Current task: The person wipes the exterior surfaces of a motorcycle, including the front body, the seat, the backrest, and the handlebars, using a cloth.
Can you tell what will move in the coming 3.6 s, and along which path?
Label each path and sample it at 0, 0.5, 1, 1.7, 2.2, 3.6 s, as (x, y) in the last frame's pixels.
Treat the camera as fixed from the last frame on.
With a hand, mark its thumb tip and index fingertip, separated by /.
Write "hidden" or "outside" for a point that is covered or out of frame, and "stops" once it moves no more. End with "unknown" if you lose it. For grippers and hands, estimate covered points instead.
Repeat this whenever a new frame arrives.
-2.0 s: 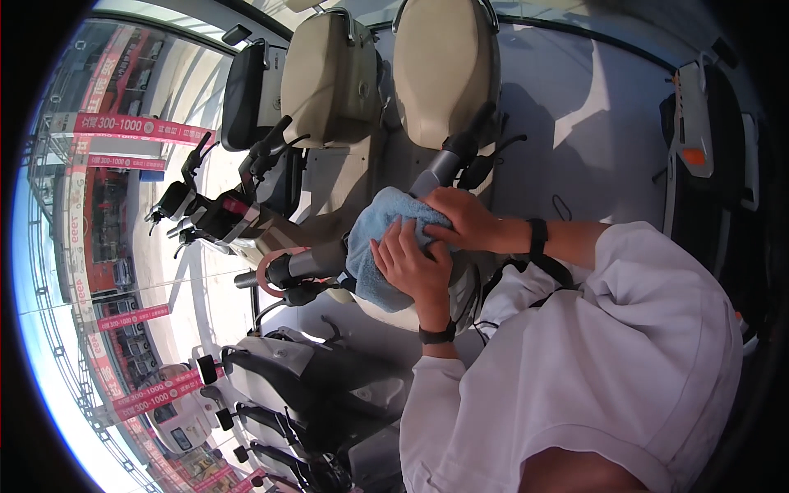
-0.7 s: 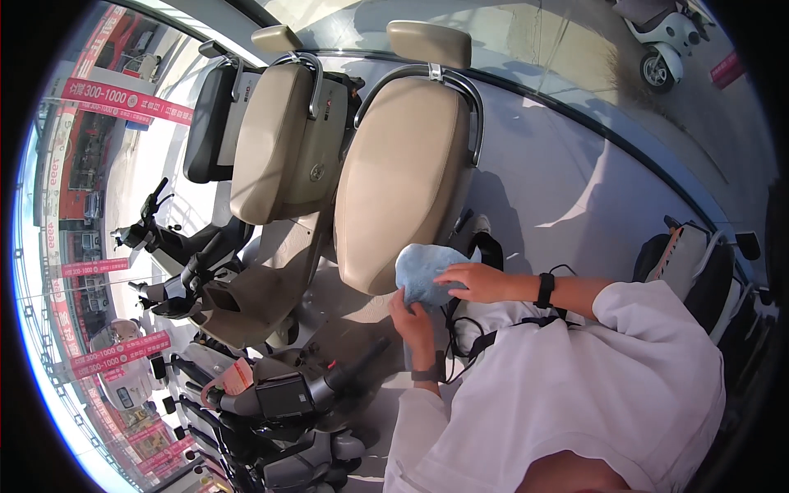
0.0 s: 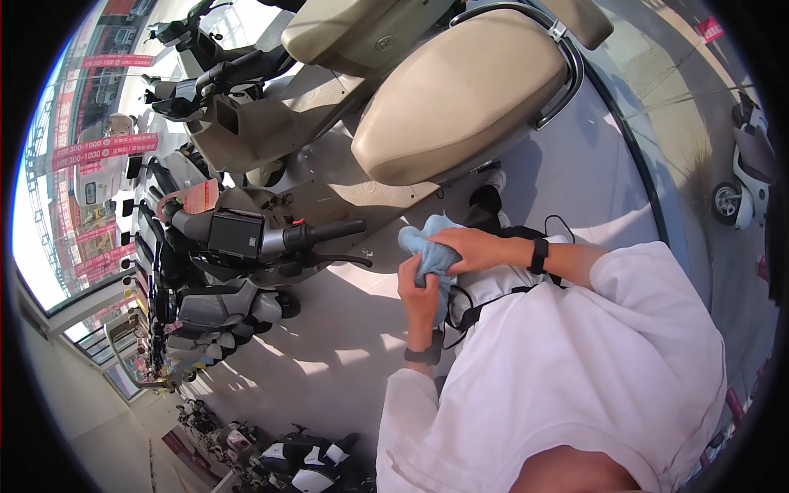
light blue cloth: (432, 251) (492, 106) outside outside outside outside
left hand: (428, 269)/(422, 251) (483, 141)/(482, 111) (585, 17)/outside (563, 8)/outside outside outside/(561, 6)
right hand: (452, 270)/(430, 239) (517, 138)/(510, 98) (614, 29)/(620, 2) (569, 11)/outside outside outside

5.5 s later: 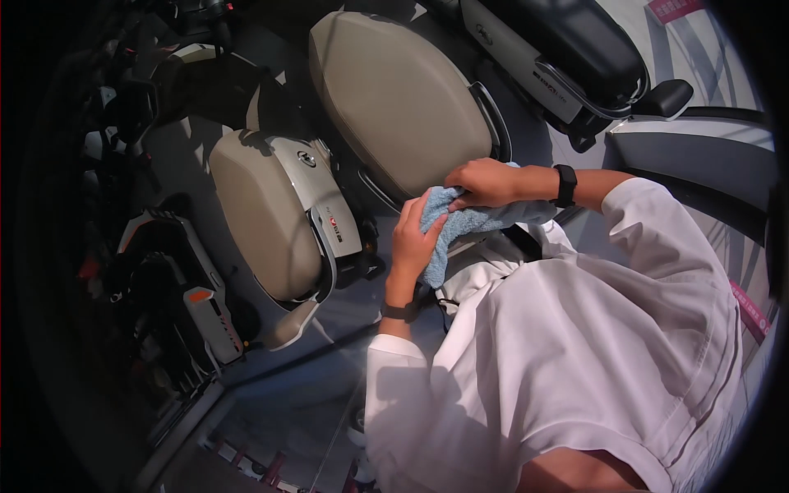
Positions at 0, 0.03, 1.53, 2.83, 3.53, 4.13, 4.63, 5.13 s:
light blue cloth: (466, 219) (459, 211) (404, 118) (392, 90) (409, 99) (392, 98) (384, 117) (405, 120)
left hand: (445, 215)/(427, 188) (440, 206)/(423, 179) (414, 155)/(400, 121) (400, 123)/(391, 89) (428, 126)/(423, 94) (404, 134)/(394, 101) (397, 157)/(383, 125) (418, 156)/(406, 123)
right hand: (456, 211)/(448, 189) (450, 200)/(444, 180) (430, 139)/(406, 114) (425, 111)/(404, 86) (455, 123)/(434, 94) (424, 122)/(404, 97) (412, 145)/(393, 122) (439, 146)/(419, 120)

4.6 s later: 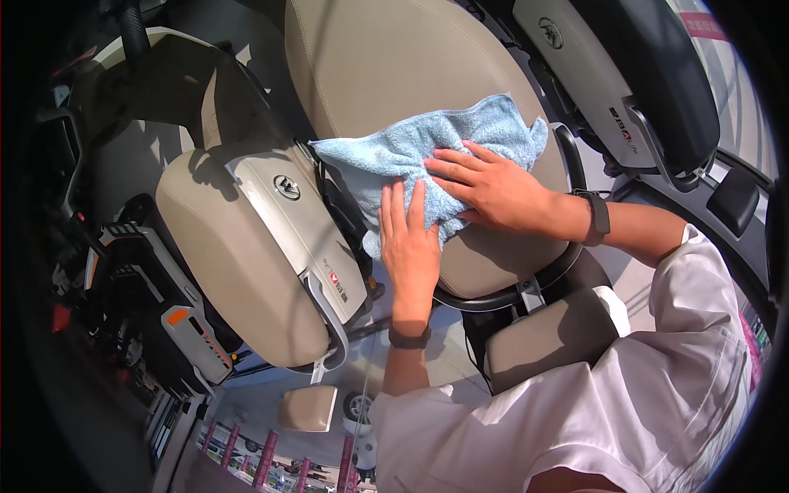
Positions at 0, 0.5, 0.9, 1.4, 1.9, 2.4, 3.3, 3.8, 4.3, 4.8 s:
light blue cloth: (422, 160) (456, 171) (385, 77) (370, 81) (380, 60) (362, 25) (463, 200) (412, 122) (456, 193) (477, 181)
left hand: (436, 222)/(422, 180) (468, 227)/(463, 184) (396, 115)/(378, 80) (369, 135)/(346, 100) (389, 106)/(377, 66) (374, 59)/(365, 24) (474, 257)/(473, 214) (430, 178)/(415, 134) (470, 237)/(462, 200) (486, 232)/(487, 193)
right hand: (464, 214)/(438, 176) (502, 220)/(480, 178) (423, 111)/(402, 73) (391, 124)/(364, 94) (418, 94)/(394, 63) (401, 55)/(385, 20) (516, 236)/(482, 211) (459, 170)/(435, 130) (497, 229)/(476, 189) (518, 227)/(500, 186)

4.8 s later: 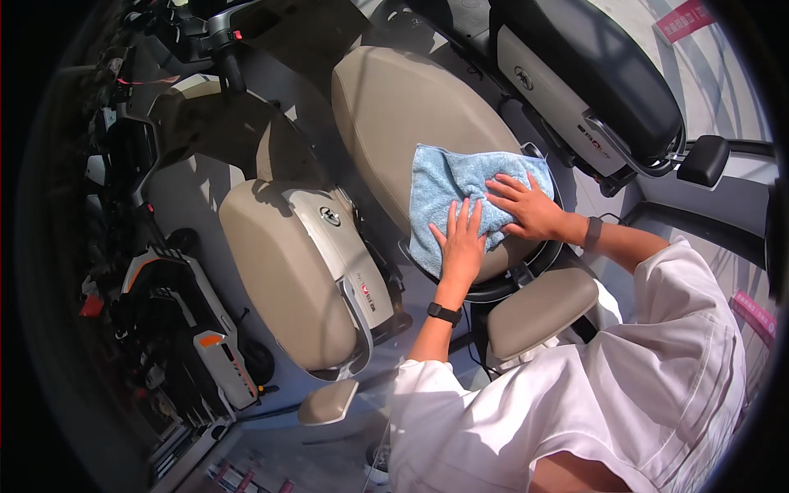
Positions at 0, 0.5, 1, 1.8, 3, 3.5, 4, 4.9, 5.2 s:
light blue cloth: (471, 195) (475, 214) (479, 233) (453, 202) (432, 181) (409, 114) (398, 130) (525, 297) (534, 299)
left hand: (484, 236)/(479, 202) (492, 259)/(489, 223) (488, 279)/(487, 243) (462, 241)/(457, 205) (438, 219)/(431, 183) (414, 147)/(412, 116) (398, 164)/(387, 135) (528, 321)/(533, 285) (542, 342)/(550, 311)
right hand: (508, 229)/(489, 196) (519, 251)/(495, 222) (517, 262)/(490, 240) (487, 228)/(465, 201) (467, 208)/(443, 179) (443, 145)/(433, 114) (419, 156)/(402, 129) (569, 306)/(554, 283) (579, 325)/(560, 299)

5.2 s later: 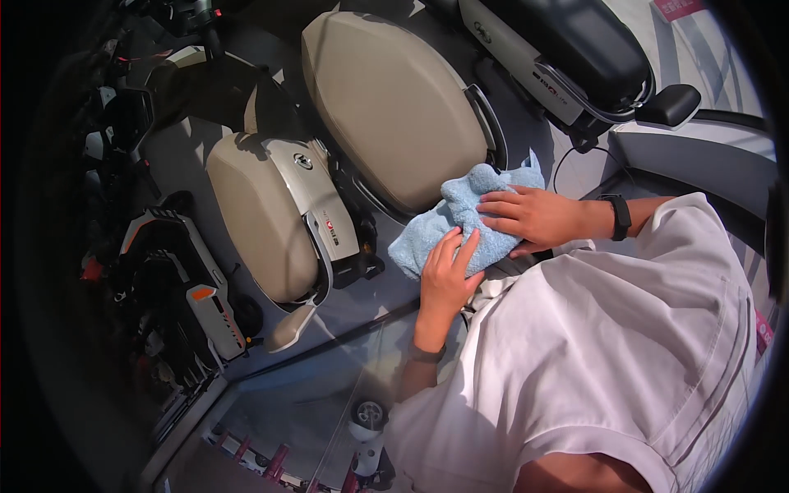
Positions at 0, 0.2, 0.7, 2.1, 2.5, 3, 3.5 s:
light blue cloth: (466, 217) (446, 227) (486, 198) (520, 189) (666, 112) (650, 107) (658, 100)
left hand: (480, 266)/(480, 229) (461, 280)/(450, 259) (506, 248)/(496, 203) (518, 236)/(514, 195) (659, 164)/(667, 112) (646, 152)/(649, 103) (662, 146)/(661, 93)
right hand: (517, 250)/(492, 217) (482, 268)/(458, 240) (527, 226)/(497, 197) (542, 226)/(524, 199) (677, 161)/(673, 118) (653, 152)/(646, 111) (666, 141)/(658, 101)

